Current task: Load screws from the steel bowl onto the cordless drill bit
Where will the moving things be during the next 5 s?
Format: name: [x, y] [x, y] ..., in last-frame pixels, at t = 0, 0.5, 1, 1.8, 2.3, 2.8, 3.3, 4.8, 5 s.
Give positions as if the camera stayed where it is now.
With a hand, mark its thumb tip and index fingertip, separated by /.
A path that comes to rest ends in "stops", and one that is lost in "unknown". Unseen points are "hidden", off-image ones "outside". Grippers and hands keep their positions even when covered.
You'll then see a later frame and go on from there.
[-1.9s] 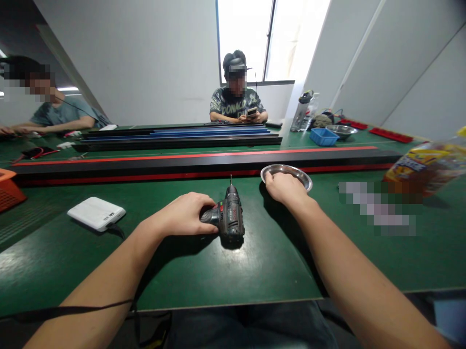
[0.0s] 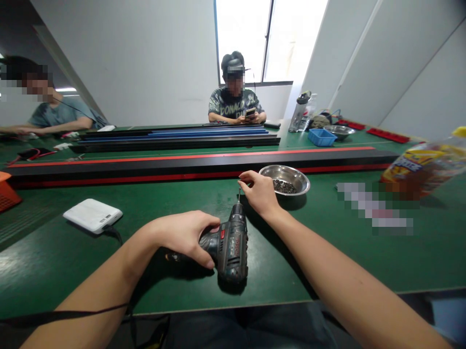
black cordless drill: [229, 248] [230, 248] [230, 247] [230, 248] [232, 238] [230, 227] [227, 218] [227, 218] [228, 224]
left hand: [213, 269]/[218, 242] [214, 269]/[219, 241] [214, 268]/[219, 242] [214, 267]/[217, 241] [218, 258]/[211, 235] [218, 242]/[209, 225] [218, 230]/[210, 217] [217, 230]/[211, 218] [216, 239]/[212, 222]
right hand: [240, 182]/[238, 179] [239, 186]/[236, 186] [241, 185]/[238, 185] [237, 183]/[237, 192] [238, 184]/[238, 183] [234, 187]/[233, 190] [233, 189]/[230, 192] [241, 181]/[240, 181] [258, 169]/[260, 171]

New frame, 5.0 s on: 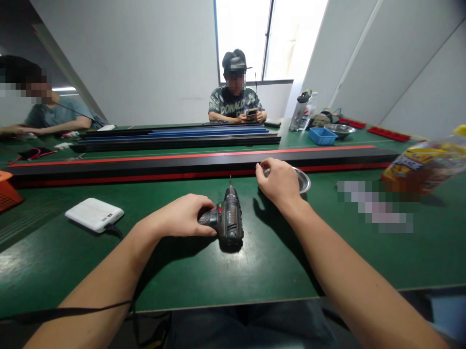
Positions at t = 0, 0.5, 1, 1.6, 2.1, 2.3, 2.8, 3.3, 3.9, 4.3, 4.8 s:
black cordless drill: [228, 220] [229, 223] [229, 223] [229, 224] [229, 224] [229, 224] [229, 224] [228, 237] stops
left hand: [216, 234]/[213, 218] [217, 237]/[211, 221] [217, 237]/[211, 220] [217, 237]/[212, 221] [217, 237]/[213, 221] [217, 237]/[213, 220] [217, 238]/[212, 221] [212, 253]/[215, 231] stops
right hand: [258, 166]/[260, 168] [259, 174]/[271, 186] [261, 173]/[271, 183] [275, 172]/[269, 168] [272, 171]/[267, 168] [274, 170]/[267, 167] [242, 169]/[242, 171] [247, 170]/[243, 176] stops

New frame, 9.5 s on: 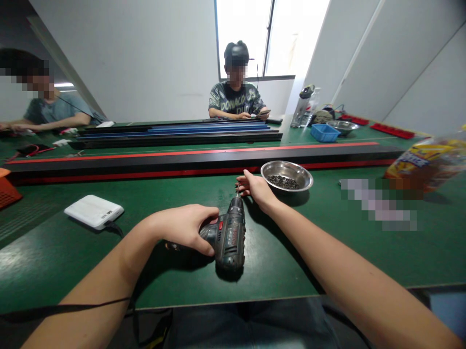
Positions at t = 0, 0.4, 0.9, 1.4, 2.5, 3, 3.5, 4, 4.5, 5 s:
black cordless drill: [228, 237] [228, 234] [229, 217] [227, 212] [229, 215] [230, 224] stops
left hand: [212, 255]/[216, 229] [214, 253]/[211, 228] [217, 229]/[211, 214] [217, 223]/[211, 209] [217, 228]/[211, 214] [217, 238]/[213, 221] stops
right hand: [244, 171]/[237, 181] [244, 171]/[239, 179] [236, 177]/[232, 182] [231, 183]/[229, 183] [249, 170]/[244, 171] [269, 172]/[278, 181] [269, 173]/[276, 179] [279, 174]/[273, 170] [274, 171]/[273, 167] [246, 168]/[248, 168]

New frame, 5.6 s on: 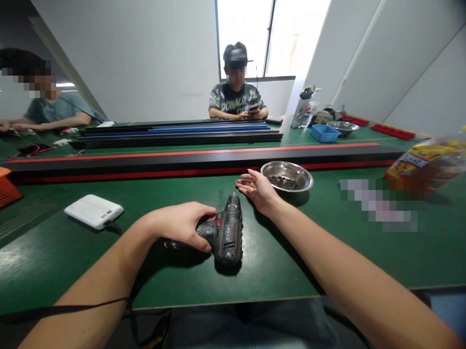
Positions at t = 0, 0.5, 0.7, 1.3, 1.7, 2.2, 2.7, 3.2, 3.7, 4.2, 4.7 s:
black cordless drill: [226, 234] [226, 234] [227, 235] [227, 234] [226, 234] [227, 234] [226, 234] [226, 233] [227, 233] [227, 233] [228, 216]
left hand: [210, 251]/[215, 230] [210, 251]/[216, 231] [211, 251]/[217, 230] [211, 251]/[217, 229] [211, 251]/[218, 229] [211, 251]/[216, 229] [211, 250]/[217, 229] [210, 251]/[216, 229] [211, 251]/[217, 228] [211, 251]/[212, 229] [218, 228]/[212, 213]
right hand: [248, 170]/[245, 176] [248, 168]/[246, 174] [249, 167]/[246, 174] [247, 169]/[243, 175] [245, 169]/[237, 178] [244, 170]/[234, 179] [241, 171]/[235, 181] [241, 172]/[233, 179] [245, 168]/[234, 176] [243, 169]/[234, 178] [235, 177]/[232, 188]

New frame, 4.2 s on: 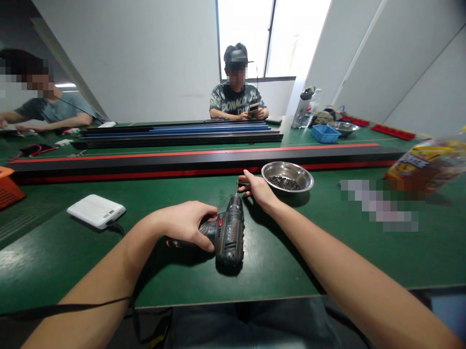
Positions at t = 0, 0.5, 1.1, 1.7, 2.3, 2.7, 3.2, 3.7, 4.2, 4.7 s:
black cordless drill: [227, 233] [229, 216] [229, 213] [230, 212] [229, 212] [229, 212] [230, 212] [230, 216] [231, 227] [230, 227]
left hand: [212, 251]/[213, 229] [218, 228]/[212, 213] [218, 224]/[212, 211] [219, 223]/[212, 212] [220, 223]/[213, 212] [221, 223]/[213, 212] [219, 223]/[212, 212] [218, 228]/[214, 214] [216, 241]/[216, 224] [215, 241]/[217, 223]
right hand: [243, 170]/[235, 179] [235, 178]/[232, 188] [231, 186]/[229, 184] [232, 187]/[229, 184] [232, 186]/[230, 183] [231, 187]/[229, 184] [231, 187]/[229, 183] [257, 166]/[258, 161] [265, 172]/[275, 183] [269, 174]/[275, 178]

